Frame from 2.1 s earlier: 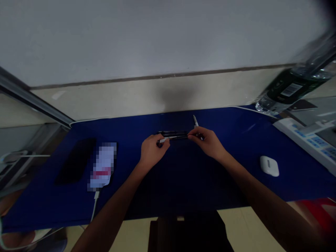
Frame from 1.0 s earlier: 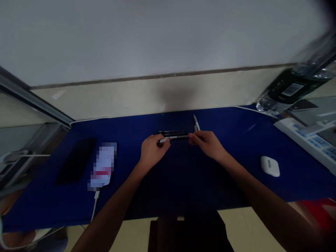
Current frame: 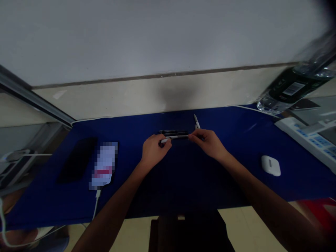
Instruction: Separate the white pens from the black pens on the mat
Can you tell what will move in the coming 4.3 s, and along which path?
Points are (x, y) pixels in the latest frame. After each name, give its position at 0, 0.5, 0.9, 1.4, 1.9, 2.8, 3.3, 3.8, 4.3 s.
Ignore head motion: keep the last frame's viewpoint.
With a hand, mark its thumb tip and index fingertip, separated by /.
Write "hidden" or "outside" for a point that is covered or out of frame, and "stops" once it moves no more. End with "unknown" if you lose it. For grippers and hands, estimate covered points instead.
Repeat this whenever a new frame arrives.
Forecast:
white pen with gray grip: (197, 129) (197, 129) (197, 129) (197, 129) (197, 129) (196, 132) (198, 133) (197, 132) (190, 135)
left hand: (169, 139)/(166, 144) (169, 140)/(166, 144) (169, 140)/(166, 145) (170, 141)/(165, 147) (178, 144)/(172, 149) (176, 143)/(170, 148) (176, 142)/(170, 148) (175, 141)/(169, 147) (174, 139)/(170, 142)
right hand: (190, 136)/(190, 141) (188, 138)/(189, 139) (188, 139)/(190, 140) (188, 139)/(189, 140) (183, 144)/(184, 148) (193, 136)/(192, 134) (197, 134)/(193, 132) (200, 130)/(194, 131) (194, 133)/(189, 133)

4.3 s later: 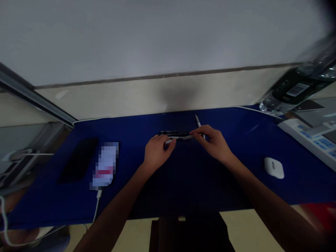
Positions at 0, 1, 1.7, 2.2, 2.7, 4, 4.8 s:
white pen with gray grip: (192, 137) (185, 144) (184, 144) (185, 143) hidden hidden (186, 136)
left hand: (175, 140)/(171, 143) (181, 147)/(181, 143) (180, 147)/(179, 144) (180, 146)/(178, 144) (181, 147)/(179, 145) (181, 146)/(180, 144) (176, 141)/(175, 138)
right hand: (196, 134)/(191, 134) (187, 142)/(184, 141) (186, 144)/(188, 150) (185, 146)/(185, 146) (186, 143)/(188, 151) (185, 145)/(187, 150) (198, 130)/(197, 135)

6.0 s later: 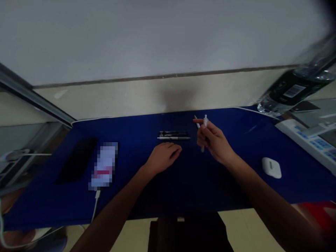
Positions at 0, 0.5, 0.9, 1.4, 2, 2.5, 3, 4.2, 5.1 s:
white pen with gray grip: (204, 133) (213, 130) (209, 136) stops
right hand: (203, 124)/(196, 121) (237, 115)/(220, 134) (226, 117)/(221, 135) (228, 118)/(223, 136) (223, 121)/(221, 135) stops

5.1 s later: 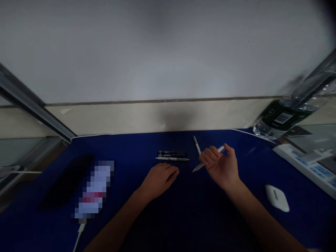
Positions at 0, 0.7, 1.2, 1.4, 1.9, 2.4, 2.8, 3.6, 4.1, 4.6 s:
white pen with gray grip: (209, 159) (209, 157) (212, 157) (210, 159) (208, 159) (214, 161) (211, 143) (203, 148) stops
left hand: (178, 172)/(179, 172) (177, 172)/(179, 173) (177, 172)/(179, 172) (177, 172)/(179, 172) (177, 172)/(179, 172) (178, 172)/(179, 172) (178, 172)/(180, 172) (178, 172)/(180, 172) (171, 162)/(173, 161) (171, 165)/(171, 162)
right hand: (223, 143)/(222, 158) (224, 141)/(222, 158) (224, 143)/(220, 161) (222, 143)/(217, 162) (221, 139)/(214, 154) (214, 140)/(209, 147) (210, 146)/(214, 149) (204, 149)/(208, 154) (205, 149)/(207, 153) (188, 164)/(187, 158)

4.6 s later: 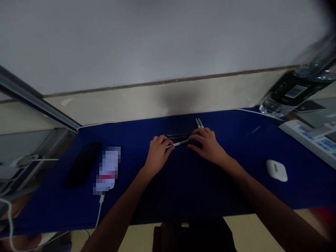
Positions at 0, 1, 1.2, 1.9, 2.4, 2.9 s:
white pen with black grip: (177, 143) (181, 146) (182, 146) (183, 147) stops
left hand: (174, 146)/(174, 144) (177, 149)/(175, 146) (178, 149)/(175, 147) (180, 151)/(182, 146) stops
right hand: (190, 145)/(189, 140) (191, 147)/(187, 147) (192, 146)/(189, 147) (187, 149)/(186, 148) (187, 148)/(187, 150) (187, 149)/(189, 150)

